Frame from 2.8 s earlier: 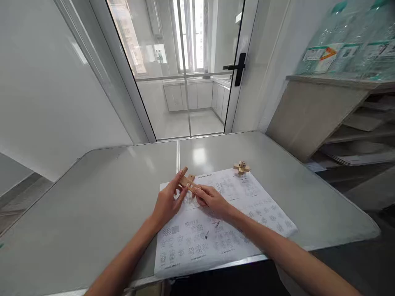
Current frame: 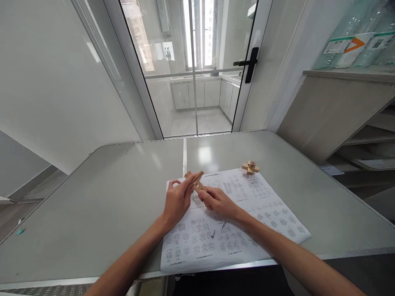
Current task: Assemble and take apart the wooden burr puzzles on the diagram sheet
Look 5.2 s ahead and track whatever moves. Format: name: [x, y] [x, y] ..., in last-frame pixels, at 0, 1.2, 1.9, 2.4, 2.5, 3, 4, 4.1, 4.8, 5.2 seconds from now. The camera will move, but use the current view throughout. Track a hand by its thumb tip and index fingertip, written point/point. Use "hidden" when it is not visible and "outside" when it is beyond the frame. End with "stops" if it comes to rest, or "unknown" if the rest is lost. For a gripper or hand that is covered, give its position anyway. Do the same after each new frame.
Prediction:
brown wooden cross puzzle: [197, 183] [199, 193] [182, 183] [185, 184] [185, 185] [194, 191] [199, 192] stops
notched brown wooden slat: [197, 176] [197, 176] [197, 176] [199, 193] [199, 195] [208, 176] [201, 188] stops
left hand: [191, 185]/[197, 174] [197, 193]/[203, 189] [175, 172]/[184, 179] [178, 172]/[187, 183] [179, 173]/[188, 183] [188, 179]/[194, 189] [197, 187]/[196, 187] [196, 188]/[195, 188] [192, 183]/[191, 189] [192, 182]/[192, 188]
right hand: [199, 191]/[204, 202] [209, 188]/[220, 198] [196, 208]/[189, 187] [198, 204]/[193, 182] [197, 206]/[192, 186] [206, 181]/[206, 173] [196, 202]/[196, 183] [195, 205]/[195, 185] [193, 207]/[194, 182] [194, 203]/[197, 182]

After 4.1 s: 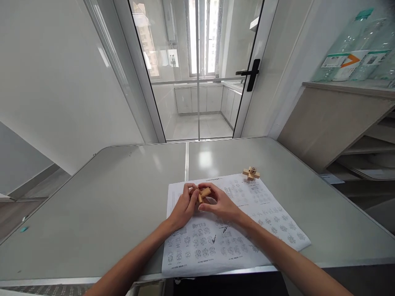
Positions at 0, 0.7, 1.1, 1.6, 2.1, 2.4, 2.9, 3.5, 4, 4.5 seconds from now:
brown wooden cross puzzle: [202, 195] [201, 195] [201, 194] [226, 190] [259, 187] [264, 187] stops
left hand: [199, 191]/[198, 192] [195, 186]/[194, 192] [195, 185]/[194, 191] [190, 182]/[193, 189] [191, 183]/[193, 190] [194, 185]/[194, 192] [183, 225]/[181, 224] [187, 220]/[174, 200] [185, 214]/[173, 197] [184, 215]/[174, 197]
right hand: [198, 208]/[198, 188] [196, 209]/[197, 185] [197, 205]/[199, 185] [222, 198]/[224, 182] [255, 189]/[267, 179] [263, 209]/[276, 192] [254, 220]/[251, 215] stops

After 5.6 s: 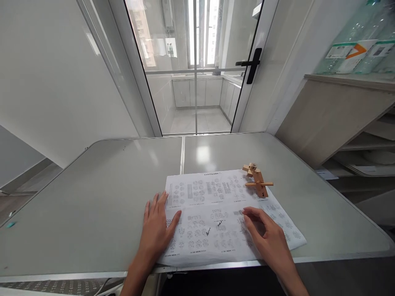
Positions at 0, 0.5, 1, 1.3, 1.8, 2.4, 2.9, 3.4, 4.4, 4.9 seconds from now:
pale wooden burr puzzle: [251, 169] [251, 169] [251, 169] [251, 169] [251, 169] [251, 169] [248, 169] [222, 177] [207, 186] [205, 184]
left hand: [177, 211]/[168, 194] [177, 212]/[169, 194] [177, 212]/[170, 196] [177, 212]/[171, 196] [177, 213]/[171, 196] [177, 213]/[171, 198] [176, 213]/[171, 198] [192, 200]/[192, 188] [205, 196]/[208, 176] [202, 189]/[205, 175]
right hand: [246, 216]/[243, 212] [253, 199]/[259, 185] [250, 203]/[263, 185] [251, 203]/[262, 186] [247, 198]/[259, 183] [263, 184]/[262, 184] [249, 167]/[250, 170] [231, 170]/[229, 170] [207, 191]/[208, 185] [205, 189]/[208, 180]

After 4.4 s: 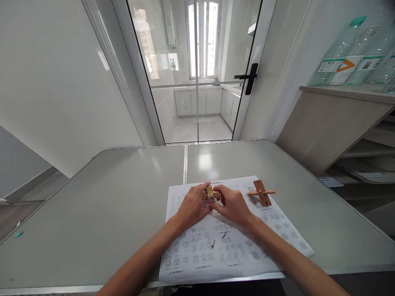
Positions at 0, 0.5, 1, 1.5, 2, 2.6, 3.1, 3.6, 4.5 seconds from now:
left hand: [210, 204]/[212, 184] [206, 198]/[210, 184] [213, 199]/[208, 185] [217, 204]/[210, 195] [216, 202]/[212, 189] [213, 201]/[211, 184] [200, 183]/[192, 176] [204, 194]/[198, 174] [213, 203]/[207, 186]
right hand: [211, 199]/[213, 194] [210, 198]/[213, 188] [214, 189]/[212, 194] [214, 193]/[211, 193] [214, 191]/[211, 188] [212, 192]/[211, 196] [217, 184]/[216, 191] [220, 181]/[218, 190] [216, 187]/[217, 193]

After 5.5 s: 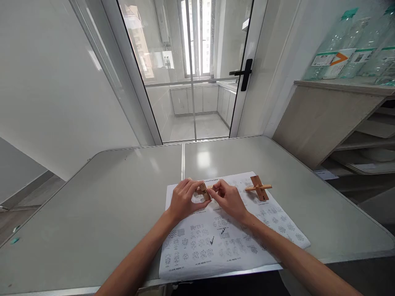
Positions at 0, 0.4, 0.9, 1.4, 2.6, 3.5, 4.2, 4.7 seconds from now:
left hand: [207, 196]/[206, 184] [205, 195]/[206, 184] [208, 197]/[206, 184] [216, 208]/[211, 186] [204, 190]/[197, 179] [202, 194]/[193, 179] [205, 197]/[199, 179] [207, 200]/[204, 182]
right hand: [208, 188]/[215, 194] [208, 189]/[216, 194] [210, 188]/[215, 194] [208, 190]/[210, 196] [210, 189]/[214, 189] [210, 188]/[213, 190] [209, 193]/[204, 189] [209, 195]/[201, 192]

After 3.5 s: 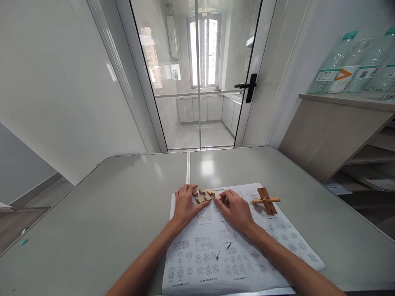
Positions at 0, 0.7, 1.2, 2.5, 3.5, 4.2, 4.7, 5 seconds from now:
brown wooden cross puzzle: [267, 201] [267, 201] [267, 201] [267, 201] [261, 200] [222, 216] [224, 210] [230, 214]
pale wooden burr puzzle: [204, 196] [204, 197] [203, 200] [182, 196] [187, 198] stops
left hand: [208, 203]/[199, 188] [211, 207]/[205, 188] [213, 210]/[210, 191] [209, 201]/[208, 192] [216, 213]/[219, 213] [218, 206]/[228, 210] [220, 207]/[220, 201] [221, 208]/[222, 210]
right hand: [217, 198]/[219, 200] [215, 202]/[210, 198] [216, 205]/[207, 202] [217, 204]/[214, 207] [256, 201]/[263, 190] [227, 234]/[227, 209] [234, 219]/[232, 212] [238, 219]/[236, 217]

